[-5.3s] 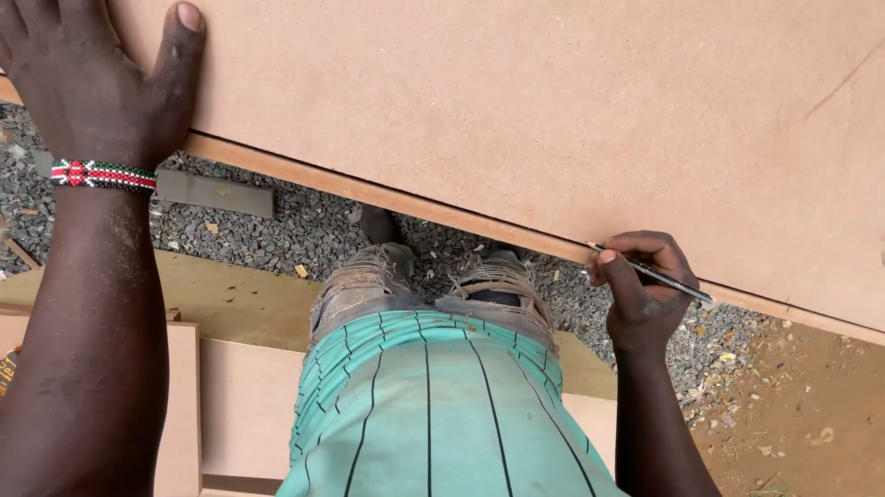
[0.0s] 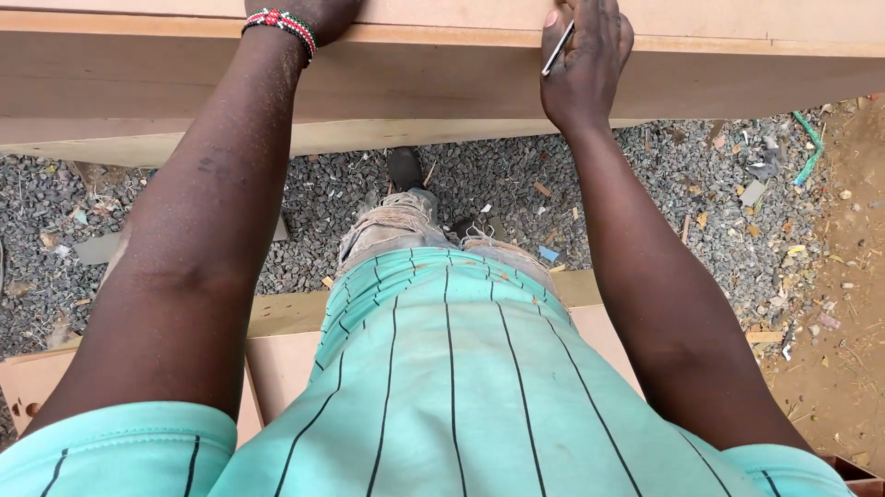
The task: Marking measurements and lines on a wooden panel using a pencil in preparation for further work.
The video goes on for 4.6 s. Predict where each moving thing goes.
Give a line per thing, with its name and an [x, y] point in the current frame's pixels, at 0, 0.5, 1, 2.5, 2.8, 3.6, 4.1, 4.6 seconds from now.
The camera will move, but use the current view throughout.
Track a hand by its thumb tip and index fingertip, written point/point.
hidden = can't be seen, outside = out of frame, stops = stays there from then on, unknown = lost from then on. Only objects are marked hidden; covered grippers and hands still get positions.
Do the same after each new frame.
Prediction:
striped pencil: [559, 48] [572, 55] [508, 17] [482, 10] [480, 8] [482, 16] stops
right hand: [559, 13]/outside [567, 19]/[555, 8] [472, 6]/[457, 4] [442, 18]/[443, 25] stops

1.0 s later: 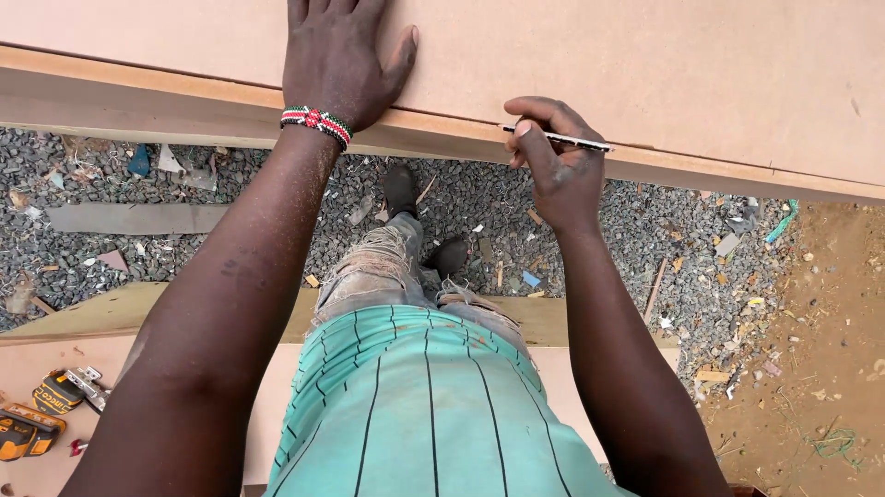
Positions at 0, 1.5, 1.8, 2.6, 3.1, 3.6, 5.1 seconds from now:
striped pencil: [557, 138] [530, 116] stops
right hand: [524, 122]/[507, 111] [489, 115]/[489, 121] stops

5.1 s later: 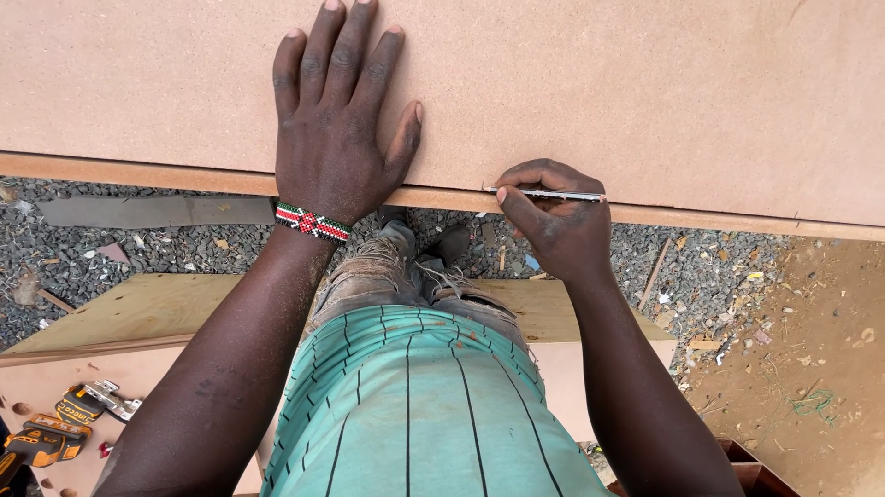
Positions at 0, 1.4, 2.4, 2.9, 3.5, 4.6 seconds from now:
striped pencil: [545, 193] [500, 179] [32, 179] stops
left hand: [419, 104]/[398, 32] [410, 119]/[404, 49] outside outside outside outside
right hand: [504, 188]/[500, 190] [462, 170]/[460, 164] outside outside stops

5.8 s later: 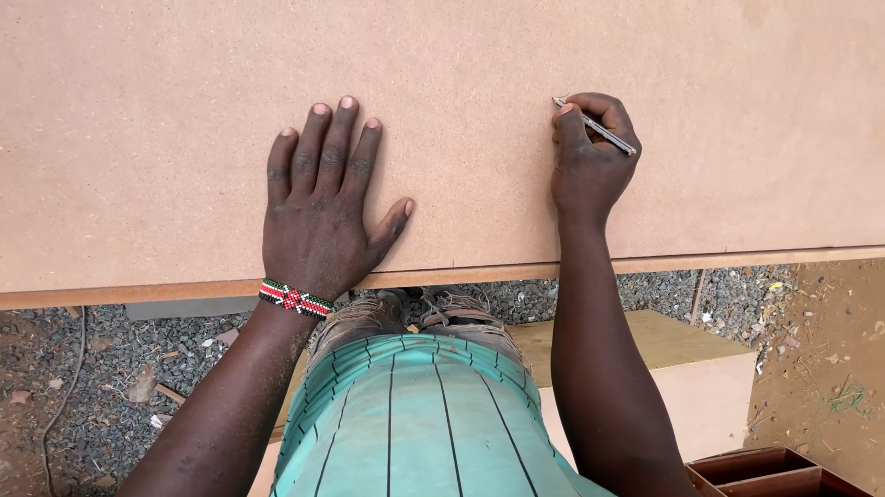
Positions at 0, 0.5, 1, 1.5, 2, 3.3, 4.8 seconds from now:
striped pencil: [595, 126] [612, 131] [384, 62] [423, 60] [469, 127] [873, 160] outside
left hand: [410, 198]/[375, 117] [411, 198]/[377, 117] [408, 186]/[335, 108] [404, 190]/[348, 111] [405, 192]/[350, 114] [721, 146]/[711, 88] [827, 69]/[793, 17]
right hand: [569, 109]/[566, 107] [580, 119]/[577, 116] [359, 62]/[352, 69] [391, 52]/[384, 58] [436, 119]/[432, 116] [852, 145]/[845, 142] outside

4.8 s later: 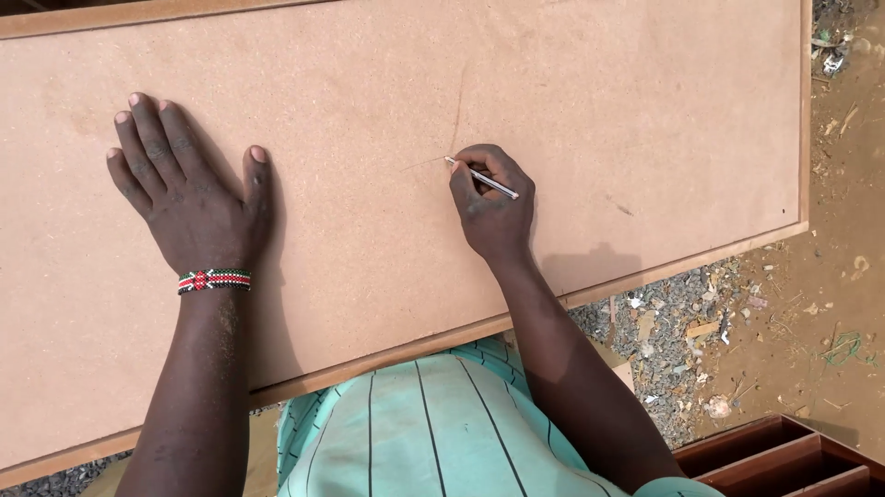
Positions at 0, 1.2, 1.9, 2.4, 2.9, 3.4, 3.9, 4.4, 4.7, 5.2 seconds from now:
striped pencil: [481, 177] [605, 145] [613, 157] [550, 168] [350, 236] [405, 342] [434, 329] [442, 296] [464, 298] [468, 296]
left hand: [255, 152]/[164, 107] [257, 151]/[169, 108] [259, 154]/[173, 105] [257, 147]/[163, 102] [252, 177]/[207, 122] [194, 249]/[179, 193] stops
right hand: [456, 171]/[451, 175] [591, 134]/[585, 132] [590, 145]/[586, 143] [522, 156]/[520, 155] [315, 229]/[314, 225] [381, 324]/[375, 314] [402, 318]/[401, 315] [413, 296]/[406, 296] [437, 299]/[430, 297] [442, 295]/[435, 295]

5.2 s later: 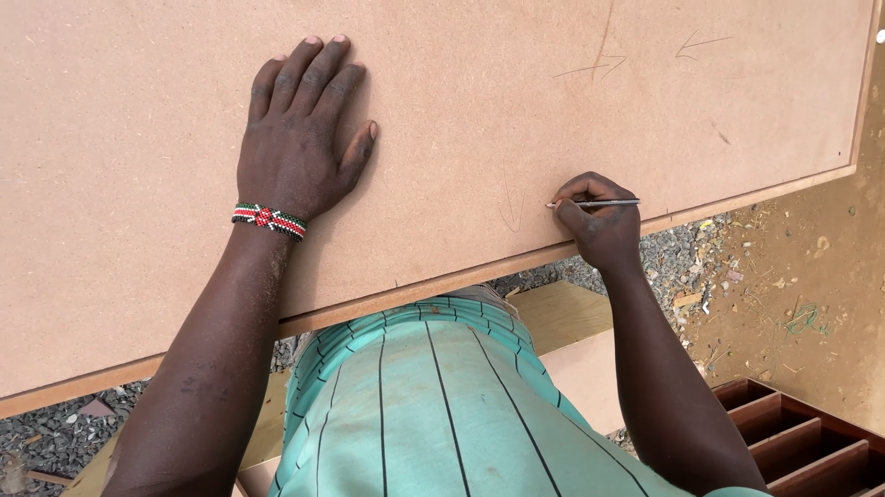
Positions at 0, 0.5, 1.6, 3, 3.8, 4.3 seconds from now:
striped pencil: [593, 203] [596, 215] [585, 215] [805, 170] [773, 165] [789, 158]
left hand: [371, 124]/[360, 68] [369, 125]/[358, 71] [370, 125]/[360, 71] [491, 55]/[441, 3] unknown
right hand: [564, 204]/[557, 203] [563, 209]/[560, 203] [555, 208]/[550, 207] [770, 166]/[768, 160] [744, 165]/[739, 163] [758, 158]/[753, 158]

